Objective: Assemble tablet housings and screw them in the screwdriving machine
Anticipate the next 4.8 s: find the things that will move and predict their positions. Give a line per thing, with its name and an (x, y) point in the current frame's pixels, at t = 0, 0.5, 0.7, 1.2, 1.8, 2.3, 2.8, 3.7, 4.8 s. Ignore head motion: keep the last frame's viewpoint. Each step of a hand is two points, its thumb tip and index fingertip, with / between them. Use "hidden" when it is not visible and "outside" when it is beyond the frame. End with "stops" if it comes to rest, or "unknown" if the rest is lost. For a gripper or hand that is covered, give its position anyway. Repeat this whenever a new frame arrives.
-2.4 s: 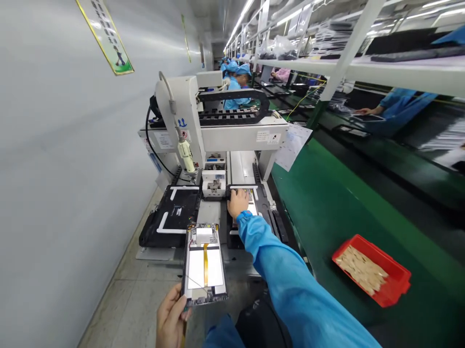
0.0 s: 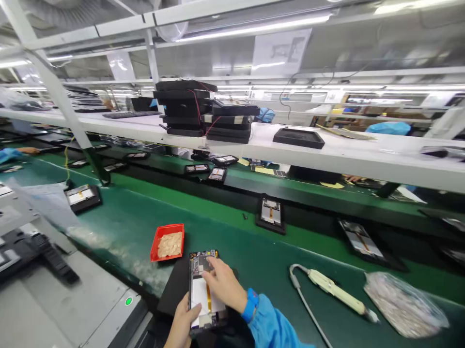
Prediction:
open tablet with yellow ribbon cable: (206, 288) (230, 267) (238, 260) (256, 245) (286, 221) stops
open tablet with yellow ribbon cable: (272, 213) (276, 212) (277, 211) (285, 200) (282, 226) (206, 279) (195, 277) (197, 280) (199, 281)

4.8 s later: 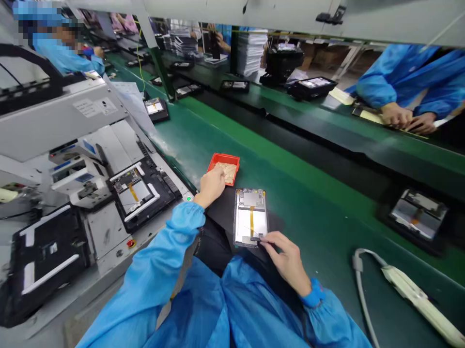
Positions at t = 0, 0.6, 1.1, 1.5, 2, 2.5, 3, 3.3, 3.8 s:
open tablet with yellow ribbon cable: (132, 190) (132, 190) (132, 190) (132, 190) (132, 190) (129, 180) (147, 159) (176, 145) (235, 175)
open tablet with yellow ribbon cable: (251, 217) (251, 215) (251, 216) (253, 218) (150, 234) (127, 210) (110, 191) (125, 185) (125, 189)
left hand: (220, 176)/(224, 178) (240, 255)/(251, 246) (242, 257)/(252, 247) (244, 239)/(238, 237) (137, 268)/(149, 269) unknown
right hand: (265, 242)/(261, 242) (258, 251)/(251, 247) (267, 252)/(255, 241) (272, 246)/(266, 238) (178, 196)/(176, 192) (110, 186)/(108, 175) (139, 148)/(139, 140) (168, 132)/(171, 119) (233, 160)/(238, 146)

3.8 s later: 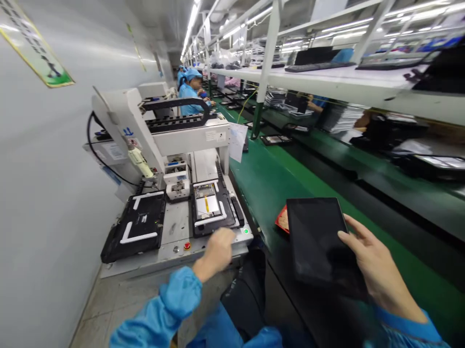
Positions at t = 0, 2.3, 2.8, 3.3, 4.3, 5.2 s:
open tablet with yellow ribbon cable: (323, 242) hidden hidden (315, 309) (320, 324) (335, 308)

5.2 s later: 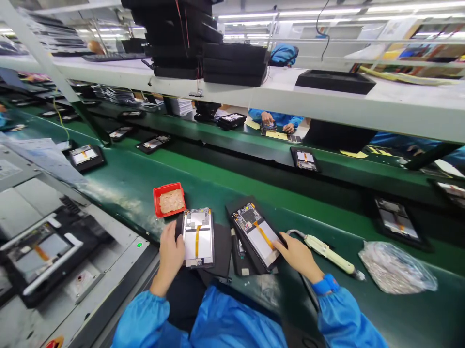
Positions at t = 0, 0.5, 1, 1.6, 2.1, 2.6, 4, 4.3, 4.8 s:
open tablet with yellow ribbon cable: (198, 237) (198, 235) (198, 235) (196, 236) (199, 238) (252, 186) (216, 188) stops
open tablet with yellow ribbon cable: (257, 233) (258, 228) (235, 223) (244, 235) (310, 235) (337, 240) (192, 235) stops
black foam pad: (254, 237) (262, 235) (276, 177) (265, 185) stops
small black strip component: hidden hidden hidden hidden hidden hidden (181, 270) (179, 282) (172, 271)
left hand: (185, 235)/(183, 225) (241, 228)/(239, 226) (224, 213)/(223, 213) (191, 231)/(186, 226) (189, 260)/(181, 256) (245, 198)/(240, 198) (177, 286)/(177, 261) (182, 284)/(187, 276) (173, 267)/(175, 266)
right hand: (276, 241)/(279, 235) (283, 233)/(278, 235) (284, 191)/(286, 190) (252, 226)/(249, 219) (316, 230)/(312, 220) (349, 238)/(347, 230) (189, 262)/(185, 264) (190, 266)/(185, 267) (180, 271)/(185, 269)

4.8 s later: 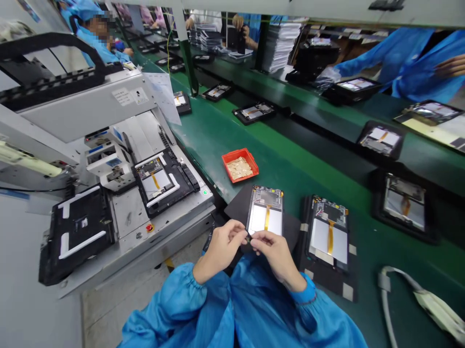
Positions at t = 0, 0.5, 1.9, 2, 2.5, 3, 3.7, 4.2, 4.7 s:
small black strip component: (248, 239) (260, 236) (282, 215) (280, 213) (274, 214) (269, 214) (273, 211) (279, 213) (268, 238)
left hand: (245, 234)/(246, 234) (252, 239)/(259, 241) (250, 190)/(254, 194) (264, 203)/(267, 208) (266, 219)/(268, 224) (262, 220)/(263, 225) (266, 217)/(268, 222) (245, 178)/(244, 181) (241, 181)/(240, 186)
right hand: (249, 240)/(251, 241) (258, 238)/(255, 240) (280, 218)/(276, 222) (279, 216)/(276, 221) (271, 218)/(269, 223) (267, 219)/(266, 226) (271, 216)/(269, 224) (281, 213)/(281, 218) (277, 246)/(269, 241)

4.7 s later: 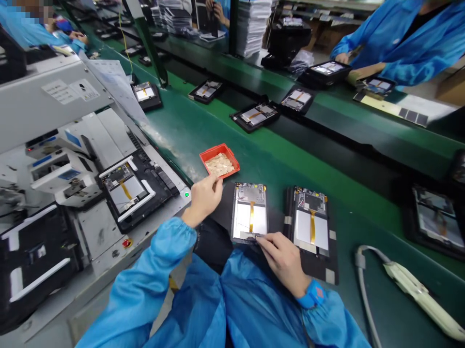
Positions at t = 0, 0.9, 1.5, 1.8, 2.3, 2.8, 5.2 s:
open tablet with yellow ribbon cable: (124, 188) (124, 188) (124, 188) (124, 188) (124, 188) (124, 188) (272, 176)
open tablet with yellow ribbon cable: (250, 213) (251, 212) (250, 214) (250, 213) (256, 216) (115, 226) (123, 184)
left hand: (220, 181)/(220, 186) (237, 253)/(249, 244) (240, 252)/(248, 243) (239, 252)/(249, 244) (247, 234)/(241, 237) (110, 261)/(122, 266) (177, 220)/(185, 207)
right hand: (262, 244)/(254, 240) (258, 250)/(250, 245) (261, 250)/(251, 243) (264, 248)/(253, 237) (278, 240)/(269, 230) (156, 190)/(150, 185) (270, 167)/(275, 154)

